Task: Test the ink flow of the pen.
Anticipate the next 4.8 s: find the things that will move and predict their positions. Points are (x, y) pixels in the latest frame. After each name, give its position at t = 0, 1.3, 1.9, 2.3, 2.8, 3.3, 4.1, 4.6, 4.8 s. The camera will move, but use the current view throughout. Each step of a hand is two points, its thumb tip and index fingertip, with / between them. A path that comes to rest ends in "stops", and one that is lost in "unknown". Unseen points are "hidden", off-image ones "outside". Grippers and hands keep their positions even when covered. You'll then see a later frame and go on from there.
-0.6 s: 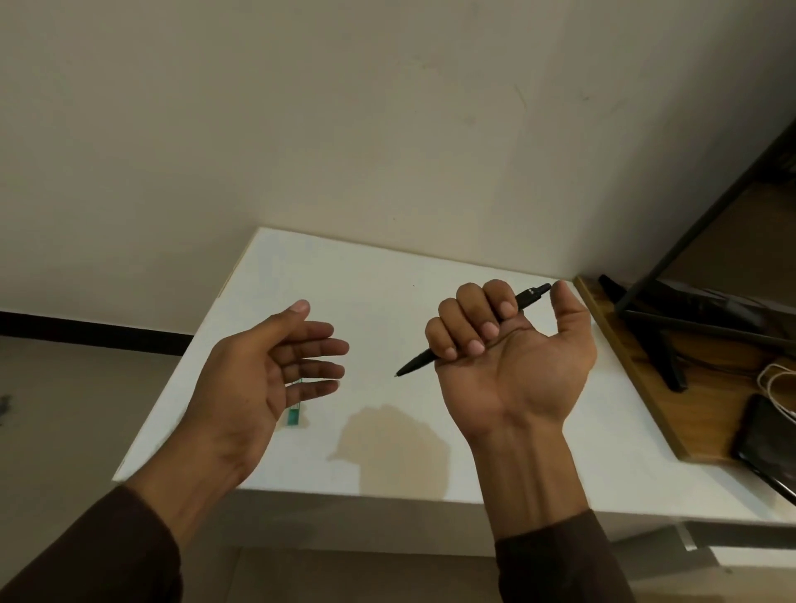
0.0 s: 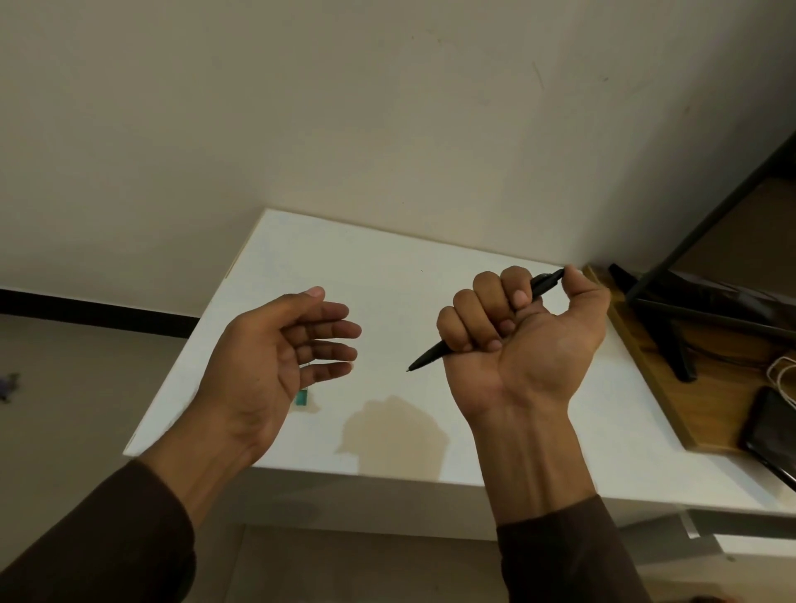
black mechanical pencil: (486, 320) (484, 318) (493, 317) (497, 317) (498, 320) (500, 319) (503, 322) stops
left hand: (314, 293)/(345, 314) (312, 292)/(346, 313) (320, 296)/(352, 315) (319, 296)/(354, 315) (321, 297)/(354, 316) (319, 297)/(354, 317) (318, 297)/(355, 317) (330, 293)/(366, 330) (331, 294)/(364, 329)
right hand: (556, 269)/(518, 310) (558, 270)/(525, 318) (567, 268)/(531, 317) (574, 271)/(536, 317) (573, 272)/(537, 319) (578, 270)/(538, 319) (581, 274)/(542, 320) stops

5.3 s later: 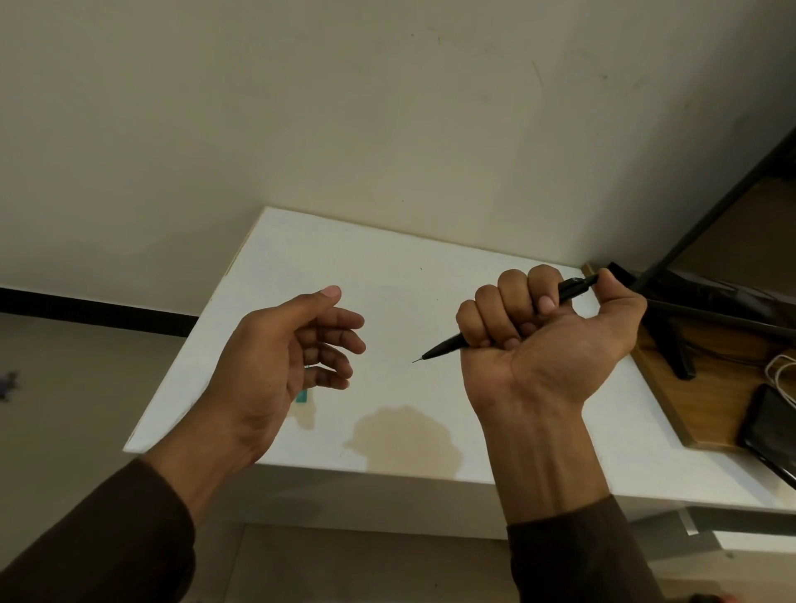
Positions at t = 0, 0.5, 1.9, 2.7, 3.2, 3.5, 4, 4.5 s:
black mechanical pencil: (509, 317) (508, 318) (507, 318) (505, 319) (502, 319) (501, 318) (497, 317) (452, 348)
left hand: (333, 294)/(363, 327) (338, 295)/(365, 329) (359, 280)/(406, 397) (357, 279)/(415, 390) (358, 281)/(422, 385) (359, 279)/(422, 382) (325, 289)/(333, 343) (308, 336)/(287, 373)
right hand: (589, 271)/(546, 317) (588, 272)/(542, 315) (584, 269)/(546, 316) (583, 268)/(544, 315) (581, 269)/(541, 317) (580, 267)/(536, 315) (535, 260)/(507, 269) (452, 292)/(459, 306)

